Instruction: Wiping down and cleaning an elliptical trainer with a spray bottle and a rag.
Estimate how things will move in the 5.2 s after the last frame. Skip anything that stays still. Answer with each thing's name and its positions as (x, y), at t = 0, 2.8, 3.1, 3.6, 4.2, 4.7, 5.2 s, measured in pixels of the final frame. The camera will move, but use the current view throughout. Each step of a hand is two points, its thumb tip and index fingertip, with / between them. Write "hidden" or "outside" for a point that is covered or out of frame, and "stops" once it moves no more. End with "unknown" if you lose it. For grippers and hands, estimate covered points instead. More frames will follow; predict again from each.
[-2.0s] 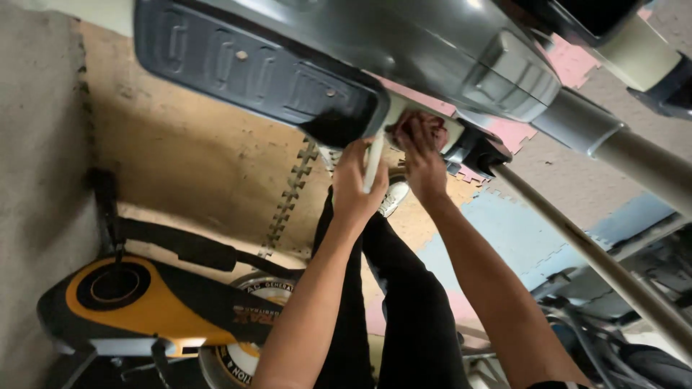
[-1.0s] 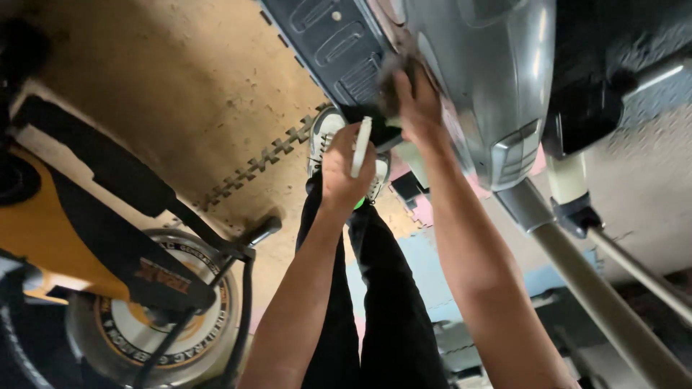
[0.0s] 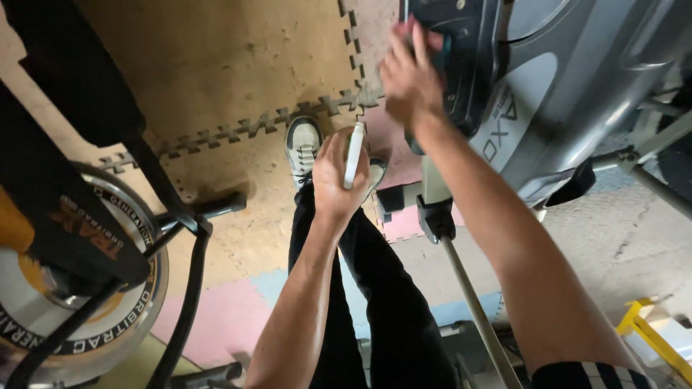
green spray bottle with white trigger head: (353, 158) (360, 35) (362, 47) (379, 50) (393, 60) (402, 68) (404, 83)
red and grey rag: (415, 38) outside outside outside outside (454, 53) (421, 17)
black elliptical foot pedal: (452, 54) (437, 37) stops
left hand: (360, 153)/(356, 129) (368, 33)/outside (368, 49)/(366, 3) (387, 56)/(388, 4) (403, 59)/(401, 16) (409, 66)/(409, 26) (415, 79)/(412, 43)
right hand: (392, 78)/(386, 53) outside outside outside (453, 12)/outside (447, 84)/(481, 36) (436, 48)/outside

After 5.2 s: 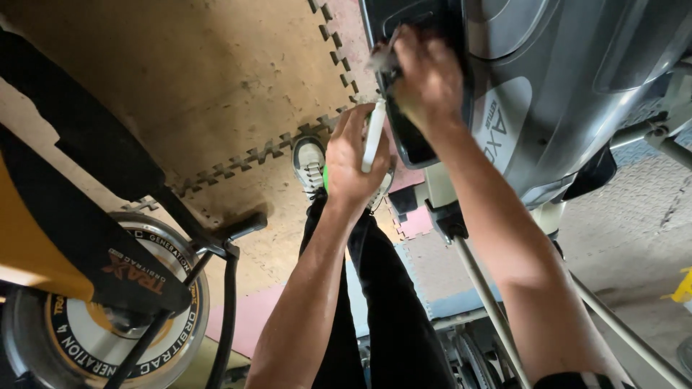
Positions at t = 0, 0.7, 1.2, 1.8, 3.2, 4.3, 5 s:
green spray bottle with white trigger head: (371, 140) (366, 147) (362, 151) (352, 158) (354, 170) (376, 175) (372, 173)
red and grey rag: (391, 52) (413, 23) (392, 45) (392, 46) (398, 58) (401, 70) (414, 71)
left hand: (381, 136)/(373, 103) (375, 147)/(366, 112) (369, 150)/(365, 116) (363, 160)/(352, 123) (364, 169)/(357, 134) (383, 173)/(377, 142) (381, 169)/(374, 141)
right hand: (412, 77)/(399, 36) (422, 47)/(432, 5) (406, 37)/(408, 25) (405, 81)/(397, 39) (416, 80)/(416, 50) (404, 102)/(413, 69) (422, 105)/(427, 73)

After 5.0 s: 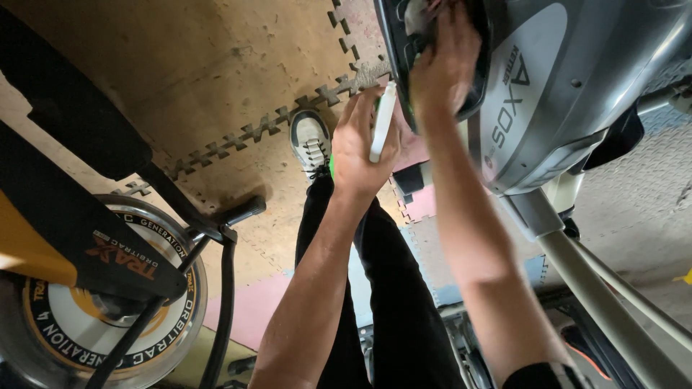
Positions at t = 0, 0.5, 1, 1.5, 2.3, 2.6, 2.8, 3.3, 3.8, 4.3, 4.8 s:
green spray bottle with white trigger head: (381, 125) (387, 126) (395, 134) (413, 151) (415, 158) (414, 166) (409, 170) (396, 172) (402, 186) (401, 171) (384, 171)
red and grey rag: (425, 14) (419, 40) (409, 61) (416, 66) (423, 66) (422, 78) (439, 68) (432, 71) (443, 44) (436, 74) (411, 70)
left hand: (390, 120)/(381, 85) (392, 119)/(387, 87) (404, 129)/(398, 98) (421, 146)/(418, 120) (421, 153)/(416, 126) (423, 162)/(419, 137) (417, 164)/(414, 139) (405, 169)/(401, 145) (408, 182)/(407, 157) (411, 165)/(405, 139) (396, 165)/(390, 139)
right hand: (433, 56)/(440, 13) (429, 71)/(427, 46) (420, 74)/(417, 55) (429, 86)/(426, 66) (436, 92)/(426, 68) (432, 94)/(428, 74) (447, 98)/(446, 68) (434, 98)/(438, 78) (448, 59)/(460, 24) (433, 91)/(447, 78) (425, 101)/(410, 79)

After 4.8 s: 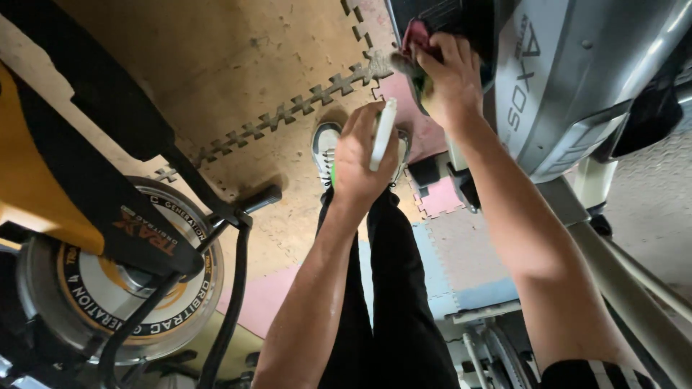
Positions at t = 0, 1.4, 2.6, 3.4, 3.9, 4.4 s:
green spray bottle with white trigger head: (381, 137) (410, 132) (411, 82) (401, 73) (416, 86) (427, 103)
red and grey rag: (417, 46) (475, 82) (445, 75) (477, 33) (471, 59) (475, 73)
black elliptical foot pedal: (438, 17) (438, 17) outside (429, 5) (427, 34) (431, 55)
left hand: (393, 131)/(386, 103) (414, 128)/(413, 102) (434, 72)/(416, 42) (421, 57)/(402, 23) (438, 76)/(426, 56) (447, 93)/(437, 75)
right hand: (433, 78)/(416, 55) (458, 106)/(477, 92) (409, 90)/(429, 57) (450, 44)/(484, 7) (467, 62)/(485, 40) (472, 90)/(497, 65)

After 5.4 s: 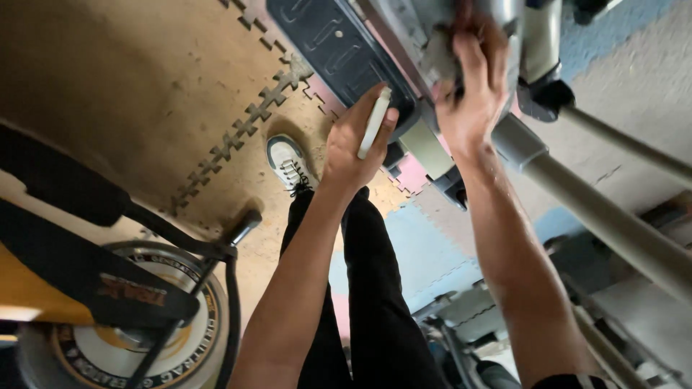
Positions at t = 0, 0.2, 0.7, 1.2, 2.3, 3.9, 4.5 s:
green spray bottle with white trigger head: (373, 125) (409, 128) (455, 136) (460, 137) (416, 130) (370, 148) (368, 102)
red and grey rag: (452, 49) (443, 32) (477, 116) (462, 127) (469, 97) (441, 37) (457, 7)
left hand: (394, 110)/(383, 84) (435, 114)/(425, 86) (481, 130)/(474, 104) (487, 129)/(477, 107) (436, 119)/(425, 101) (385, 135)/(378, 112) (385, 77)/(374, 57)
right hand: (440, 76)/(453, 34) (452, 64)/(464, 12) (477, 116)/(514, 110) (483, 124)/(482, 104) (484, 103)/(477, 90) (463, 24)/(419, 20) (444, 48)/(421, 25)

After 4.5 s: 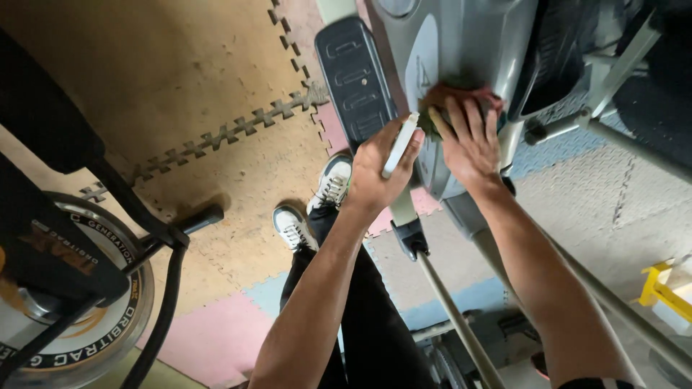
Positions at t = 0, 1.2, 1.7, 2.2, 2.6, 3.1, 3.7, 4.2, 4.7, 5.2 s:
green spray bottle with white trigger head: (399, 147) outside outside outside outside outside outside outside outside outside
red and grey rag: (463, 105) outside outside outside outside outside outside outside outside outside
left hand: (422, 134)/(412, 118) outside outside outside outside outside outside outside outside outside
right hand: (445, 129)/(435, 107) outside outside outside outside outside unknown

